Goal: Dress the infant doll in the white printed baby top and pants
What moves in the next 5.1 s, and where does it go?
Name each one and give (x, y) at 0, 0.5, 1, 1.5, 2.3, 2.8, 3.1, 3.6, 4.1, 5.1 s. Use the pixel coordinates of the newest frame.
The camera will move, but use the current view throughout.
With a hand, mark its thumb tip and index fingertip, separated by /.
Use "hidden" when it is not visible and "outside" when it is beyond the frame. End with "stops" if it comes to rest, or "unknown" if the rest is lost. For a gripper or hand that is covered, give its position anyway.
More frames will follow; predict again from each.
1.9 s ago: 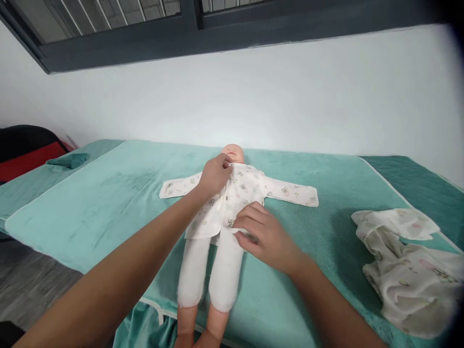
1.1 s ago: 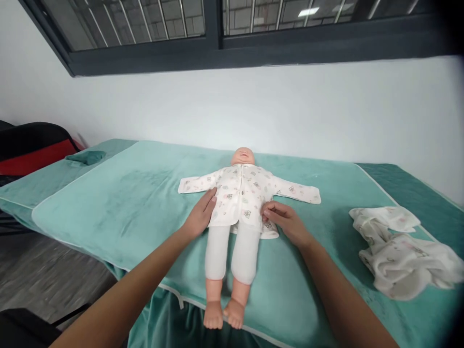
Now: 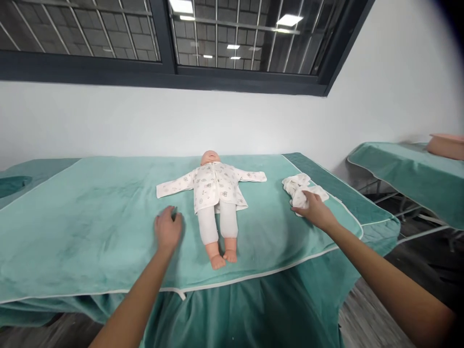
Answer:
white printed baby pants: (300, 190) (263, 199) (233, 227) (223, 228) (216, 259) (216, 281) (231, 297) (238, 329) (229, 288) (223, 251)
left hand: (180, 212)/(177, 207) (223, 232)/(219, 212) (207, 204)/(208, 216) (205, 187)/(203, 195) (208, 195)/(215, 209) (218, 222)/(223, 227) (239, 281)/(239, 274) (235, 344)/(234, 335) (226, 262)/(231, 263) (225, 221)/(223, 221)
right hand: (295, 205)/(303, 192) (278, 192)/(271, 190) (258, 210)/(247, 203) (227, 249)/(243, 245) (238, 198)/(242, 212) (222, 271)/(216, 273) (244, 223)/(226, 234) (252, 317)/(247, 317) (245, 261)/(237, 253) (240, 221)/(240, 220)

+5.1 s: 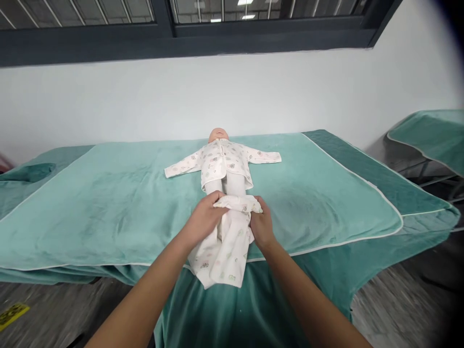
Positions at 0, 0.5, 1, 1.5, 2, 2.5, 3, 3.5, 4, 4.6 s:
white printed baby pants: (228, 240) (232, 216) (235, 207) (231, 202) (226, 197) (225, 196) (229, 196) (231, 195) (230, 205) (235, 232)
left hand: (230, 208)/(228, 208) (237, 185)/(235, 184) (239, 168)/(237, 169) (233, 166)/(230, 166) (224, 164)/(223, 165) (224, 156)/(221, 157) (227, 172)/(225, 174) (228, 172)/(227, 170) (222, 190)/(221, 184) (216, 247)/(218, 241)

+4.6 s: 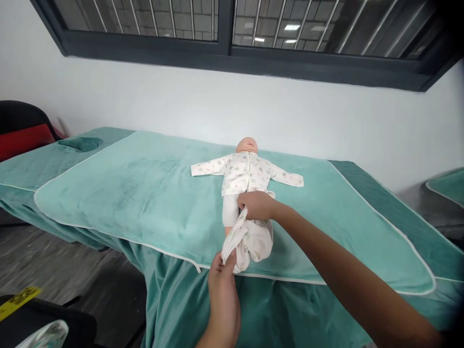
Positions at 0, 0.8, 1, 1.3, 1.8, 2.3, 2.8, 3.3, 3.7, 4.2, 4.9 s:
white printed baby top: (246, 172) (246, 172) (246, 172) (246, 172) (247, 170) (273, 177) (270, 174) (269, 173) (268, 168) (277, 168) (277, 168)
white printed baby pants: (249, 240) (243, 225) (239, 214) (241, 213) (244, 216) stops
left hand: (233, 248)/(233, 243) (222, 196)/(222, 204) (226, 181)/(223, 189) (223, 174)/(225, 183) (238, 194)/(237, 180) (219, 173)/(219, 173) (218, 189)/(221, 188) (217, 185)/(220, 184) (224, 166)/(225, 158) (222, 185)/(223, 187) (228, 199)/(229, 202)
right hand: (245, 214)/(246, 211) (244, 205)/(244, 206) (245, 204)/(247, 204) (245, 199)/(247, 198) (254, 190)/(260, 187) (287, 181)/(288, 187) (277, 189)/(271, 183) (277, 177)/(280, 167) (269, 179)/(276, 166) (266, 191)/(266, 194) (264, 203)/(264, 198)

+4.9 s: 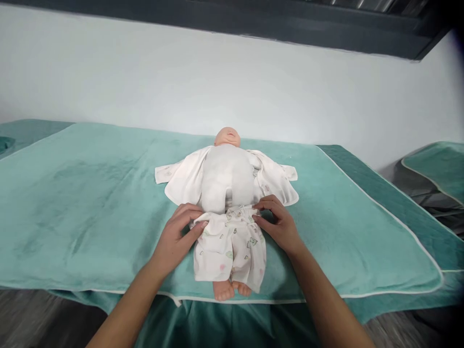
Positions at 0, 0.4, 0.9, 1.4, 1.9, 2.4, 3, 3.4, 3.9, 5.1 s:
white printed baby pants: (231, 244) (235, 245) (240, 238) (232, 228) (229, 218) (228, 226) (231, 228) (237, 225) (238, 223) (234, 217)
infant doll: (228, 185) (228, 185) (228, 185) (228, 185) (228, 185) (228, 185) (228, 185) (231, 168) (232, 168) (230, 163)
left hand: (204, 220)/(206, 223) (222, 225)/(223, 222) (232, 218)/(230, 218) (214, 170)/(210, 173) (212, 156)/(208, 159) (204, 183)/(203, 180) (204, 200)/(202, 195) (210, 200)/(208, 190) (213, 199)/(206, 195) (208, 176)/(203, 178)
right hand: (255, 217)/(254, 211) (261, 212)/(264, 214) (259, 185)/(263, 189) (254, 200)/(257, 199) (252, 168)/(254, 172) (253, 189)/(256, 188) (252, 196)/(257, 195) (252, 190)/(246, 193) (247, 198)/(242, 187) (250, 177)/(249, 178)

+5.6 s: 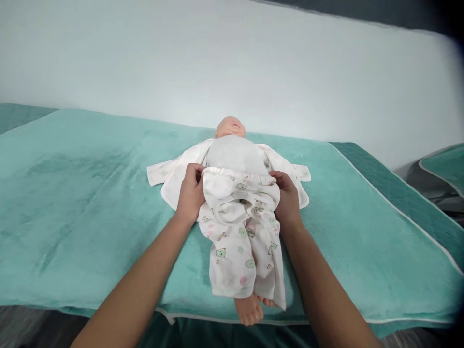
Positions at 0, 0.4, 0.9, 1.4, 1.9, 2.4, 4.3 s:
white printed baby pants: (242, 230) (237, 229) (232, 225) (230, 223) (231, 219) (230, 220) (230, 207)
infant doll: (235, 160) (232, 152) (231, 145) (233, 134) (233, 134) (233, 134) (232, 122)
left hand: (209, 172)/(206, 173) (202, 165)/(204, 162) (206, 166)/(209, 159) (210, 146)/(206, 146) (219, 143)/(216, 147) (214, 143)/(211, 145) (215, 172)/(218, 166)
right hand: (267, 182)/(270, 176) (265, 176)/(263, 168) (260, 165)/(260, 167) (251, 146)/(257, 154) (246, 147)/(250, 151) (249, 144)/(253, 145) (258, 169)/(255, 163)

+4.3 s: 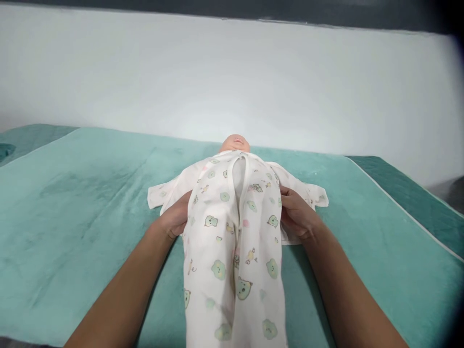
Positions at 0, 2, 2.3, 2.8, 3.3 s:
white printed baby pants: (233, 244) (237, 248) (240, 249) (242, 247) (246, 247)
right hand: (265, 198)/(263, 190) (252, 207)/(252, 193) (251, 200)/(255, 191) (262, 189)/(262, 192) (267, 186)/(270, 190)

